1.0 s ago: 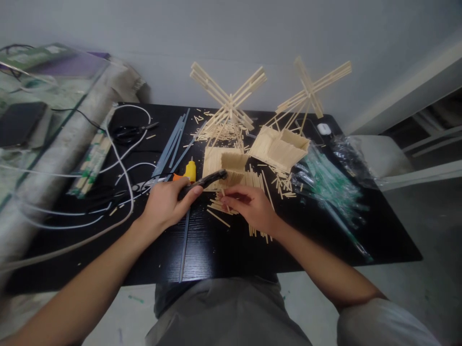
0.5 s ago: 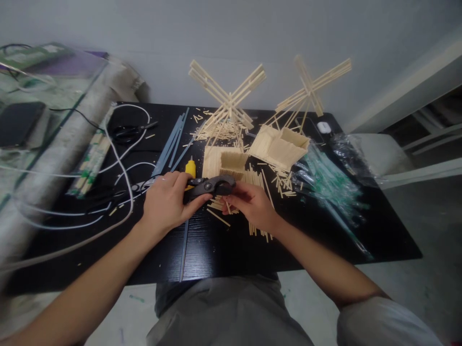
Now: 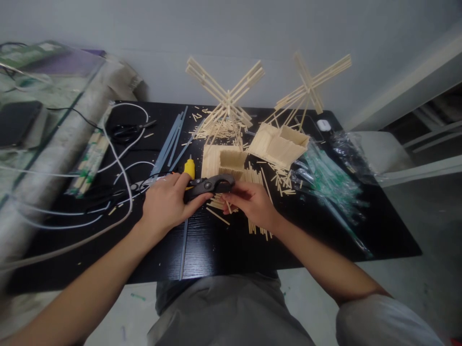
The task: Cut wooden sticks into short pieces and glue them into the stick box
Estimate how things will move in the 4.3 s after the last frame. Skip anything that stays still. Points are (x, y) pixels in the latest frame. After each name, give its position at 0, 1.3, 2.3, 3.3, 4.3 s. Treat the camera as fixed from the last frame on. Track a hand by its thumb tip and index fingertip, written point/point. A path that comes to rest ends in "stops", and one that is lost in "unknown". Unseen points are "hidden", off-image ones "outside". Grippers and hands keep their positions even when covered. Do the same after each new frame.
black cutting pliers: (204, 186) (204, 187) (204, 187) (181, 174) (140, 154)
left hand: (209, 193)/(188, 186) (208, 192)/(189, 188) (206, 190)/(192, 193) (176, 163)/(193, 186) (153, 159)/(129, 157)

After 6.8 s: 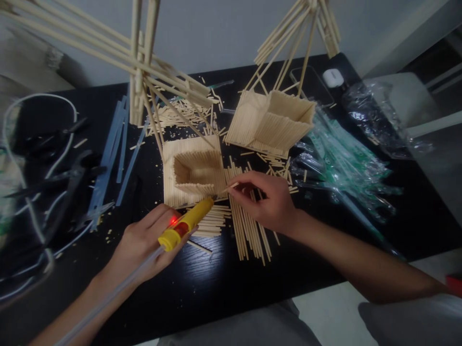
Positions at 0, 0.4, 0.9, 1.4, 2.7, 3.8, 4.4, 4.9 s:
yellow hot glue gun: (186, 224) (184, 224) (170, 223) (173, 226) (143, 181) (178, 183) stops
short wooden stick: (227, 189) (225, 190) (216, 190) (214, 191) (200, 184) (207, 180) stops
left hand: (187, 228)/(184, 230) (186, 229)/(185, 226) (179, 227)/(179, 226) (181, 231)/(181, 224) (174, 188)/(166, 177) (195, 187)/(183, 179) (195, 187)/(186, 175) (194, 189)/(185, 175)
right hand: (232, 189)/(230, 189) (228, 192)/(226, 191) (221, 192)/(219, 192) (220, 192)/(213, 185) (214, 195)/(212, 183) (216, 189)/(214, 187) stops

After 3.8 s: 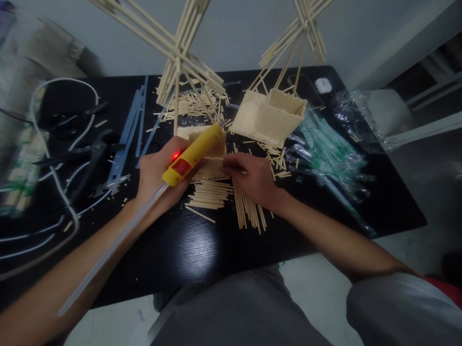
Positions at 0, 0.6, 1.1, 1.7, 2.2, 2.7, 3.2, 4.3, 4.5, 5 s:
yellow hot glue gun: (192, 156) (193, 155) (192, 156) (193, 156) (194, 156) (196, 156) (196, 156) (189, 190) (188, 195) (196, 193)

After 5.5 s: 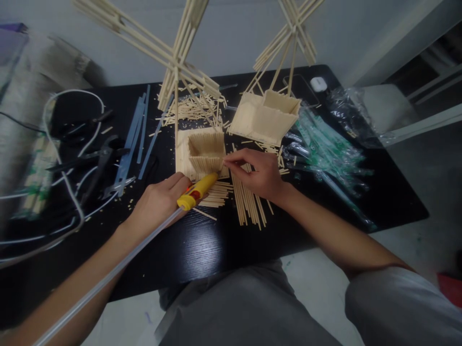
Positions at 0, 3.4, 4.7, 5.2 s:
yellow hot glue gun: (198, 191) (168, 174) (143, 164) (143, 165)
left hand: (195, 197)/(187, 195) (175, 174)/(172, 171) (164, 169)/(164, 163) (160, 166)/(160, 164)
right hand: (227, 163)/(224, 164) (227, 178)/(218, 181) (217, 176)/(216, 176) (212, 192)/(209, 194)

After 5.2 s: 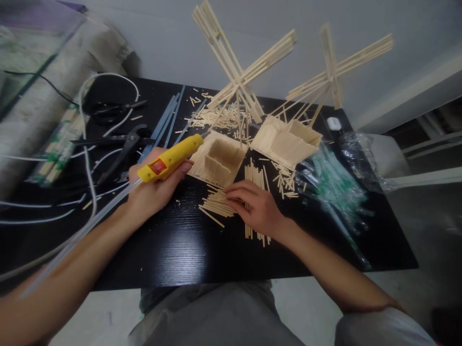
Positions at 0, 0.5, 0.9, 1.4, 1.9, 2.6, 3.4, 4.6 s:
yellow hot glue gun: (170, 159) (187, 178) (199, 192) (200, 192) (200, 192) (197, 191) stops
short wooden stick: (222, 193) (245, 174) (239, 179) (237, 179) (231, 182) (228, 181) (229, 180) (230, 175)
right hand: (228, 199)/(224, 200) (242, 180)/(250, 163) (241, 181)/(244, 172) (238, 182)/(240, 174) (235, 182)/(235, 177) (234, 182)/(230, 177) (239, 180)/(230, 177) (243, 180)/(232, 177)

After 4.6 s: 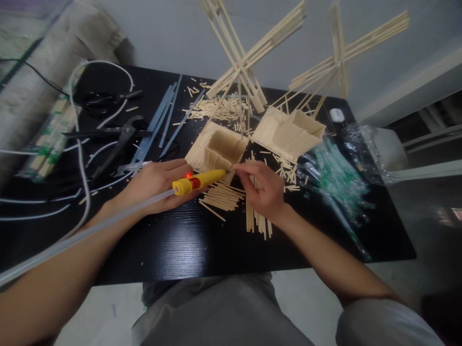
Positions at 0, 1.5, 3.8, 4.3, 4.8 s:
yellow hot glue gun: (198, 181) (187, 179) (191, 183) (167, 165) (160, 157)
short wooden stick: (231, 168) (232, 165) (245, 154) (242, 141) (236, 145)
left hand: (201, 189)/(187, 187) (195, 188)/(187, 180) (199, 189)/(190, 183) (180, 168)/(175, 168) (172, 160)/(170, 160)
right hand: (244, 173)/(233, 170) (243, 173)/(235, 163) (247, 157)/(246, 143) (246, 148)/(243, 145) (234, 146)/(245, 154)

